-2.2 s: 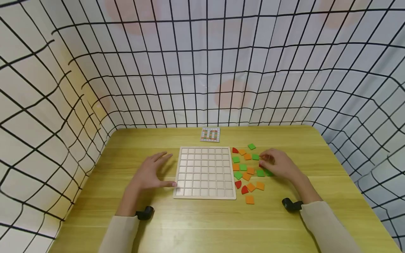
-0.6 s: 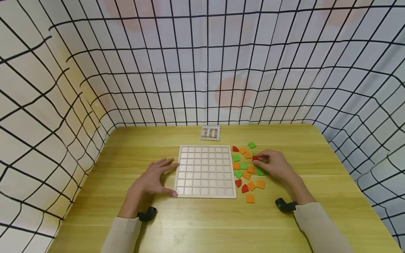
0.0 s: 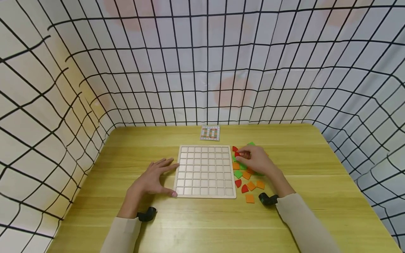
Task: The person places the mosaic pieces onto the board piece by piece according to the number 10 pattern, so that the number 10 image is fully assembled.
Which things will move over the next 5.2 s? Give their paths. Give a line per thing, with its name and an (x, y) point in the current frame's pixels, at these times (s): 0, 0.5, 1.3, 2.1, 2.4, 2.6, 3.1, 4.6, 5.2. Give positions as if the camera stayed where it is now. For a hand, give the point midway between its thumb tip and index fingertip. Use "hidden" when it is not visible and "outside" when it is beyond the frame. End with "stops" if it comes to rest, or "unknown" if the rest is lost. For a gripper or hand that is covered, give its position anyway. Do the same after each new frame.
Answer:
red quarter-circle tile: (237, 154) (223, 153) (218, 153) stops
orange square tile: (264, 155) (264, 155) (264, 155) (264, 155) (264, 155) (264, 155) (264, 155) (263, 155) (250, 152)
orange square tile: (250, 199) (250, 199) hidden hidden (262, 208) (264, 207) stops
right hand: (239, 157) (224, 155) (220, 154) (228, 154) (240, 154) (246, 154) (260, 154) (265, 155) (252, 153)

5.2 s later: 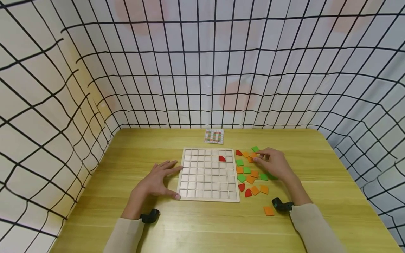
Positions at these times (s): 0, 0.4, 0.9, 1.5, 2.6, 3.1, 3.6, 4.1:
orange square tile: (254, 155) (240, 153) (220, 155) (216, 157) stops
right hand: (256, 156) (242, 154) (224, 155) (219, 156) (226, 156) (239, 155) stops

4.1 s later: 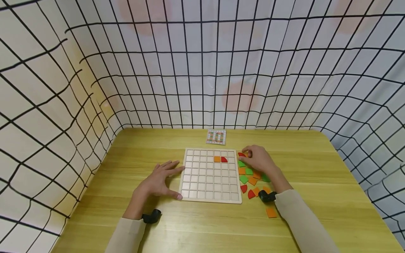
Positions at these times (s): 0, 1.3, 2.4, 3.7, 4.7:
red quarter-circle tile: (241, 154) (234, 153) (212, 158) stops
right hand: (243, 155) (237, 154) (214, 158) (229, 158) (262, 151)

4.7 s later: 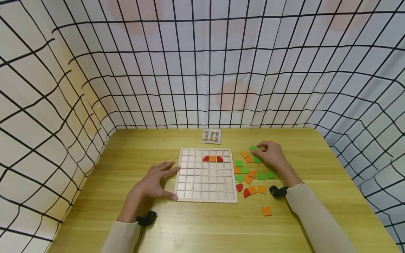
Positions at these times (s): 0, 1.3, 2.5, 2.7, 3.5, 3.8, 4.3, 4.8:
green square tile: (253, 148) (249, 152) (222, 164) stops
orange square tile: (266, 211) (266, 211) hidden hidden hidden hidden (273, 216) (274, 214)
right hand: (257, 150) (253, 153) (225, 165) (224, 165) (225, 164) (232, 164) (247, 162) (259, 160)

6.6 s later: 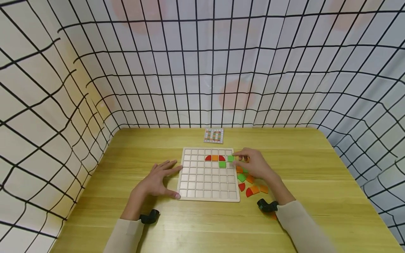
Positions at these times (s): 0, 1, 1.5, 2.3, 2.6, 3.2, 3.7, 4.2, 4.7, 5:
green square tile: (231, 159) (210, 164) stops
green square tile: (273, 175) (273, 175) (273, 175) (273, 175) (273, 175) (273, 175) (273, 175) (273, 175) (271, 172) (266, 170)
right hand: (235, 160) (213, 163) (212, 163) (223, 162) (239, 161) (262, 166) (270, 172) (274, 175) (272, 173) (267, 171)

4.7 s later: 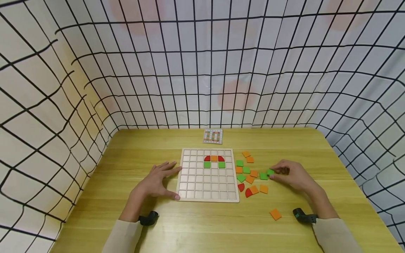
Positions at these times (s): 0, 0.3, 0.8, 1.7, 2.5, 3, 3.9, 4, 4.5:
green square tile: (270, 172) (265, 170) (251, 169) (237, 169) (223, 170) stops
right hand: (272, 173) (266, 171) (253, 170) (239, 171) (225, 171) (223, 172) (233, 166) (236, 165) (250, 161)

